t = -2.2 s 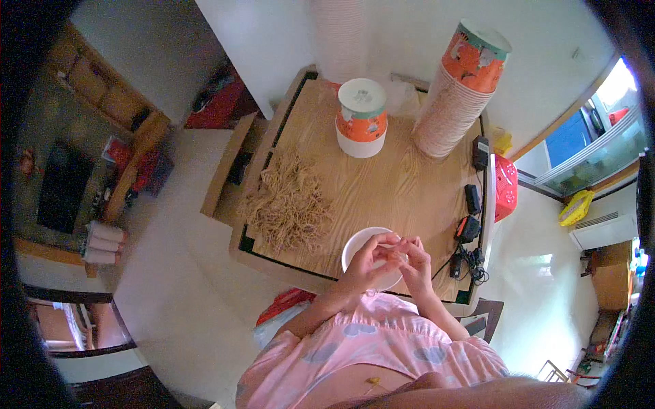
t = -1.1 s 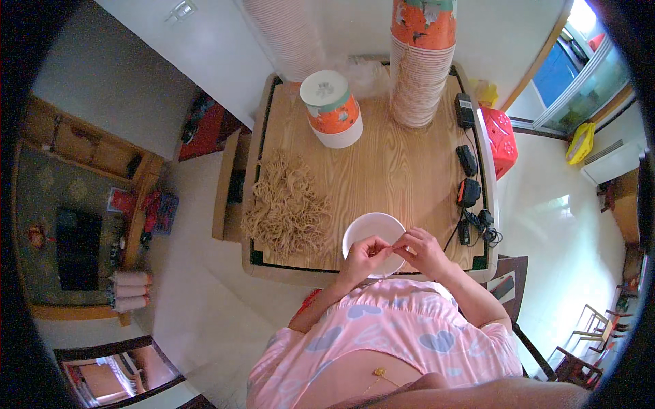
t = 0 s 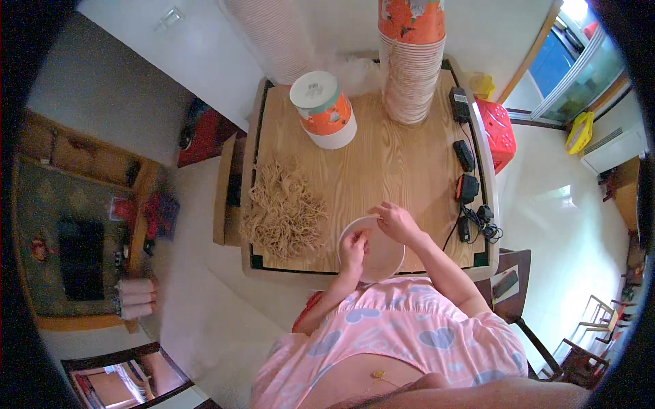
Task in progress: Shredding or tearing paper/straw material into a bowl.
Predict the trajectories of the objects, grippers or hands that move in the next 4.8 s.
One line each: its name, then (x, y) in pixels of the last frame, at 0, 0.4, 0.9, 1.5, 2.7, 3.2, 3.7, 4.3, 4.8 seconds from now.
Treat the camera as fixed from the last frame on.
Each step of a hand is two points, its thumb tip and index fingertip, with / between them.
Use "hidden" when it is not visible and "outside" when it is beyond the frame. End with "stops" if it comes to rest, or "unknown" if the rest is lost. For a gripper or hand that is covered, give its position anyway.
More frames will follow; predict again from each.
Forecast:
tan twine strand: (370, 226) (381, 222) (382, 222) (377, 217) (380, 230) (380, 231) (389, 224) stops
left hand: (367, 233)/(369, 234) (371, 222)/(372, 226) (372, 220)/(373, 222) (373, 220)/(373, 220) (374, 231)/(374, 233) (377, 235)/(375, 231) (371, 224)/(370, 225) stops
right hand: (377, 222)/(374, 211) (391, 228)/(386, 217) (391, 228)/(386, 217) (385, 215)/(379, 215) (383, 235)/(381, 229) (385, 231)/(386, 231) (400, 216)/(401, 223) stops

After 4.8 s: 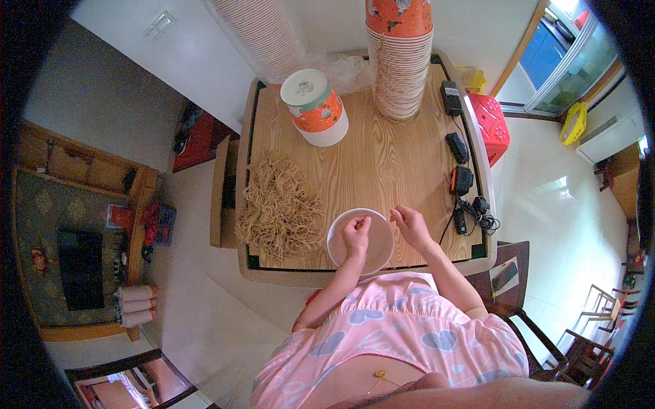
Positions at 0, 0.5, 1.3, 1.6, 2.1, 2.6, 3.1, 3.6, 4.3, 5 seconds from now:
white paper bucket: (360, 242) (361, 241) (381, 247) (385, 252) (388, 250) (397, 247) (390, 241) (394, 243) (395, 247) (390, 249)
tan twine strand: (386, 219) (374, 212) (376, 212) (373, 211) (378, 214) (376, 213) (376, 211) (372, 206) (368, 211) (375, 212)
left hand: (368, 217)/(367, 219) (367, 215)/(368, 217) (374, 216)/(369, 214) (375, 215)/(374, 211) (373, 209)/(372, 210) (367, 207)/(365, 208) (377, 203)/(374, 204) (361, 197)/(360, 198) (363, 210)/(363, 204) (365, 205)/(363, 201)
right hand: (393, 212)/(395, 218) (375, 208)/(371, 210) (378, 205)/(379, 203) (376, 206)/(377, 204) (370, 252)/(377, 246) (378, 253)/(381, 246) (378, 223)/(380, 212) (382, 221)/(382, 221) (373, 214)/(375, 212) (381, 215)/(384, 211)

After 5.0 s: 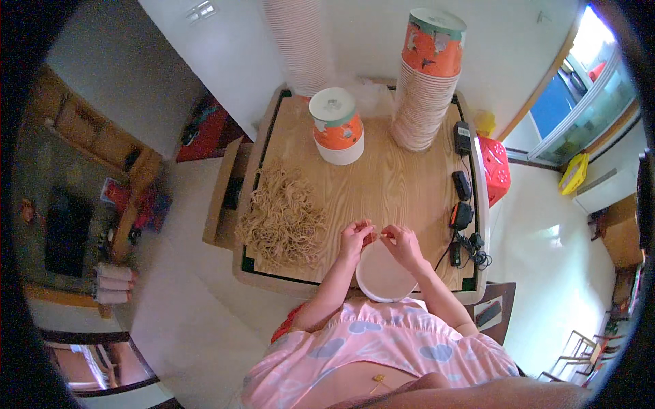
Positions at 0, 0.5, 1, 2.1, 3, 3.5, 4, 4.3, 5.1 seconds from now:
left hand: (370, 226)/(368, 222) (373, 231)/(375, 229) (378, 243)/(384, 236) (378, 240)/(378, 238) (374, 241)/(372, 239) (372, 238)/(371, 239) (375, 235)/(375, 235) stops

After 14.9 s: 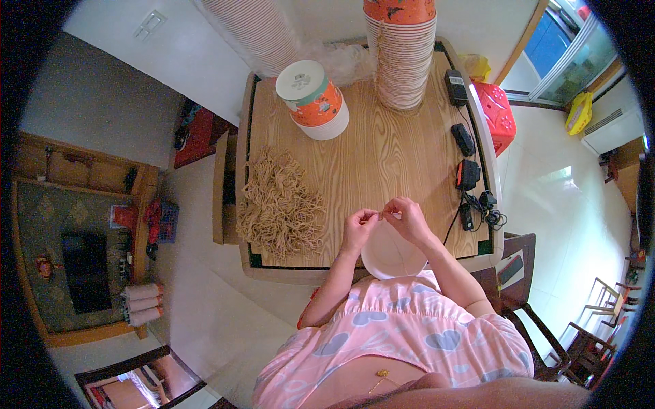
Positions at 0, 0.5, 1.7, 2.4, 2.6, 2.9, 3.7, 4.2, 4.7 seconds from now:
tan twine strand: (382, 217) (382, 213) (385, 213) (375, 208) stops
left hand: (376, 216)/(377, 214) (375, 212)/(380, 212) (373, 213)/(378, 212) (369, 211)/(369, 207) (369, 208)/(369, 203) (368, 207)/(367, 204) (371, 211)/(372, 207) (368, 213)/(367, 207) (367, 203)/(367, 200)
right hand: (385, 215)/(388, 213) (386, 215)/(386, 211) (384, 215)/(385, 211) (376, 204)/(377, 201) (375, 203)/(375, 200) (372, 205)/(374, 199) (378, 214)/(380, 212) (380, 210)/(383, 207) (380, 209)/(386, 206)

